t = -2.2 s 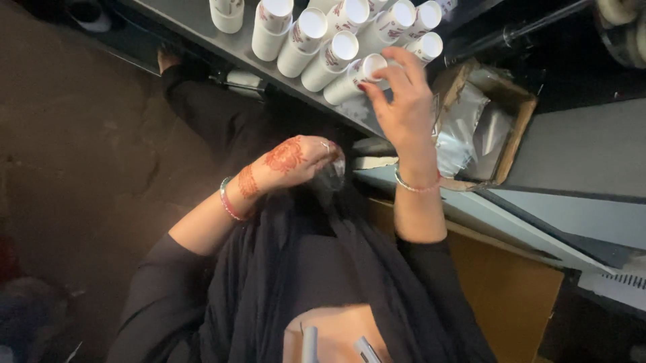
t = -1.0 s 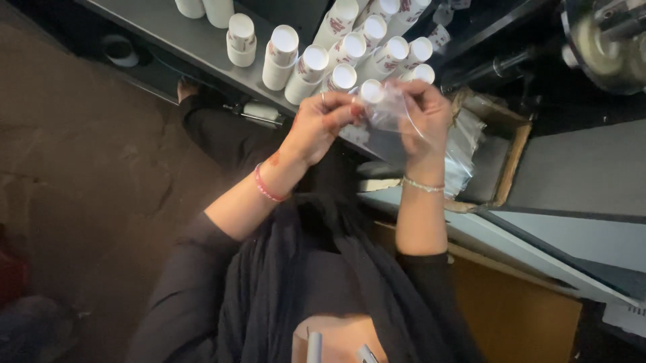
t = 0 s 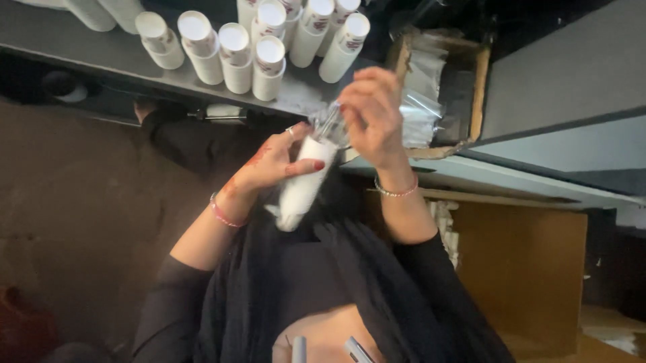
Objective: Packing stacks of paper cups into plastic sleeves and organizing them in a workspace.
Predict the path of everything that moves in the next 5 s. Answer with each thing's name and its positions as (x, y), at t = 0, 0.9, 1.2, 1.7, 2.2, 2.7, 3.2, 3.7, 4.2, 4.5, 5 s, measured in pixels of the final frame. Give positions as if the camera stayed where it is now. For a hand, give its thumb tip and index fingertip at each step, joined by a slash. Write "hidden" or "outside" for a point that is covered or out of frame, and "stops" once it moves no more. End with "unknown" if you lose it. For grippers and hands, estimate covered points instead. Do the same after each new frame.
stack of white paper cups: (343, 48) (343, 48) (343, 48) (343, 48) (329, 65) (284, 83) (284, 83) (284, 83) (300, 150) (303, 184) (317, 182)
clear plastic sleeve: hidden hidden (409, 116) (352, 110) (330, 189) (328, 172) (319, 162) (361, 91) (304, 156) (308, 179) (320, 181)
left hand: (319, 164)/(318, 136) (303, 136)/(301, 135) (319, 124)/(317, 119) (294, 125)/(294, 123) (301, 160)/(297, 161) (299, 154)/(307, 135) (290, 135)/(295, 151) (294, 90)/(301, 86) (288, 122)/(287, 118) (298, 110)/(301, 103) (332, 162)/(326, 152)
right hand: (332, 113)/(336, 111) (425, 88)/(422, 81) (372, 122)/(376, 121) (379, 120)/(382, 117) (338, 56)/(353, 44) (311, 131)/(306, 109) (301, 139)/(306, 138) (330, 64)/(334, 56) (304, 105)/(301, 102) (300, 130)/(298, 129) (347, 183)/(356, 170)

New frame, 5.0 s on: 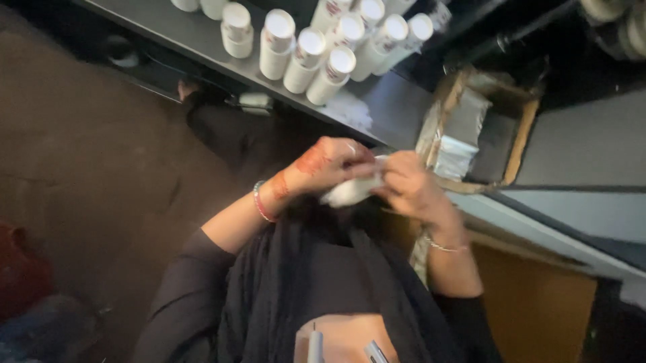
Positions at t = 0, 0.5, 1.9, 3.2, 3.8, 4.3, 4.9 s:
stack of white paper cups: (380, 46) (380, 46) (372, 65) (354, 96) (348, 140) (342, 195) (452, 246)
clear plastic sleeve: hidden hidden hidden (374, 158) (358, 140) (346, 187) (452, 246)
left hand: (370, 172)/(365, 162) (350, 151)/(346, 152) (337, 153)/(328, 156) (364, 159)/(362, 153) (330, 122)/(329, 118) (360, 171)/(365, 158) (343, 140)/(345, 140)
right hand: (378, 196)/(389, 186) (458, 133)/(461, 125) (380, 60)/(395, 48) (366, 118)/(370, 121) (357, 109)/(360, 102) (393, 134)/(400, 133) (461, 164)/(459, 165)

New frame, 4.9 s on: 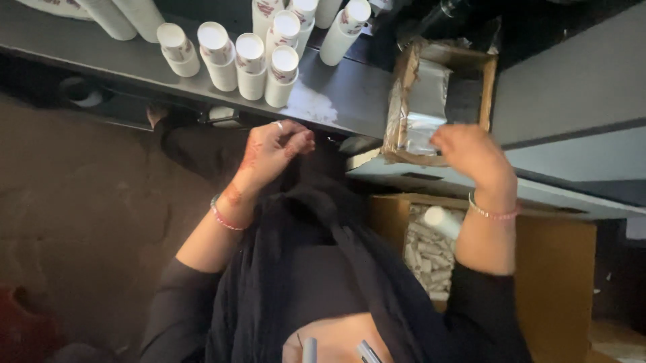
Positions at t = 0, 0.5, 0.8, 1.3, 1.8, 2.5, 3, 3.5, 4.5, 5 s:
stack of white paper cups: (344, 32) (344, 32) (344, 32) (344, 32) (313, 80) (312, 86) (312, 86) (327, 92) (316, 193) (448, 233)
clear plastic sleeve: hidden (437, 114) (422, 130) (315, 169) (300, 182) (313, 171) (331, 167) (356, 99) (318, 192) (448, 233)
left hand: (309, 136)/(311, 136) (302, 140)/(304, 142) (343, 127)/(344, 121) (311, 119)/(297, 134) (304, 157)/(304, 156) (301, 138)/(308, 135) (320, 156)/(314, 157) (309, 96)/(312, 97) (341, 169)/(333, 154) (293, 91)/(293, 86)
right hand: (436, 137)/(436, 138) (440, 96)/(442, 94) (432, 111)/(424, 109) (354, 96)/(349, 95) (326, 80)/(338, 61) (332, 135)/(326, 146) (319, 125)/(323, 127) (339, 73)/(336, 68) (334, 181)/(334, 163) (431, 167)/(433, 156)

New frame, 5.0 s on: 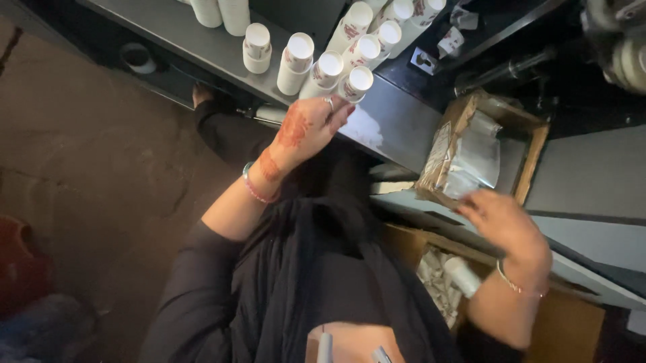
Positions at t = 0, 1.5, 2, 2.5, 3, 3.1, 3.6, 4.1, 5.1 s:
stack of white paper cups: (385, 40) (385, 40) (385, 40) (385, 40) (385, 40) (385, 40) (385, 40) (385, 40) (352, 202)
clear plastic sleeve: hidden (470, 130) (471, 151) (369, 192) (393, 178) (401, 188) (405, 177) (366, 205) (351, 201)
left hand: (352, 111)/(351, 106) (325, 129)/(325, 124) (358, 148)/(356, 139) (335, 173)/(344, 169) (336, 153)/(339, 152) (347, 165)/(355, 158) (344, 170)/(353, 156) (369, 184)/(355, 184) (354, 129)/(356, 125)
right hand: (458, 209)/(462, 198) (457, 146)/(459, 142) (484, 136)/(482, 140) (403, 169)/(403, 168) (407, 191)/(393, 163) (376, 177)/(368, 150) (365, 197)/(359, 194) (361, 150)/(363, 155) (363, 143)/(363, 141)

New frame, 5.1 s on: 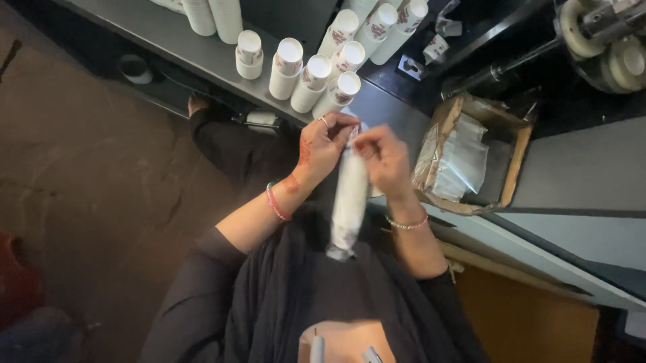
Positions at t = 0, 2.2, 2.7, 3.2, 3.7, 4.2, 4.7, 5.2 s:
tall stack of white paper cups: hidden hidden (351, 128) (388, 111) (379, 108) (384, 103) (431, 88) (383, 127)
stack of white paper cups: hidden hidden hidden hidden hidden hidden (372, 95) (381, 76)
left hand: (350, 130)/(352, 126) (383, 142)/(385, 138) (305, 75)/(335, 78) (354, 147)/(346, 120) (344, 129)/(340, 130) (357, 120)/(350, 134) (373, 116)/(365, 131) (279, 86)/(271, 90)

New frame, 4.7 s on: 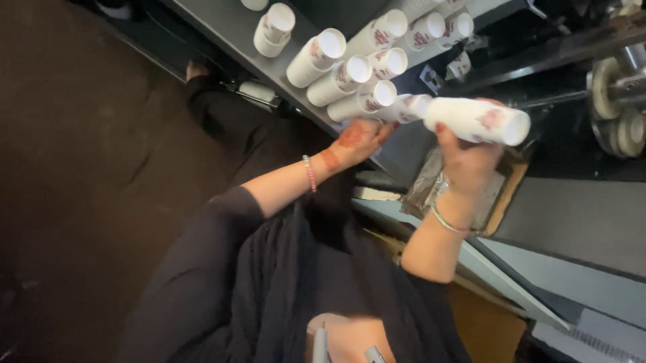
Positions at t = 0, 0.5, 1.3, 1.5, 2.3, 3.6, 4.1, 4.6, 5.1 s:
short stack of white paper cups: (274, 30) (274, 30) (331, 123) (359, 136) hidden hidden hidden hidden hidden
tall stack of white paper cups: (472, 120) (398, 140) (421, 145) (390, 134) (385, 115) (395, 113) stops
stack of white paper cups: (404, 109) (418, 92) stops
clear plastic sleeve: hidden hidden hidden hidden hidden hidden (480, 181) (463, 182) (404, 211)
left hand: (394, 128)/(380, 140) (307, 73)/(297, 74) (331, 140)/(326, 112) (363, 153)/(359, 126) (371, 127)/(358, 136) (330, 141)/(317, 146) (357, 146)/(342, 150) (390, 166)/(383, 161) (380, 172)/(375, 169)
right hand: (433, 128)/(477, 107) (375, 144)/(393, 135) (386, 149)/(401, 131) (370, 144)/(389, 125) (386, 128)/(404, 100) (465, 141)/(468, 139) (504, 162)/(504, 164) (462, 179)/(465, 179) (419, 191)/(421, 189)

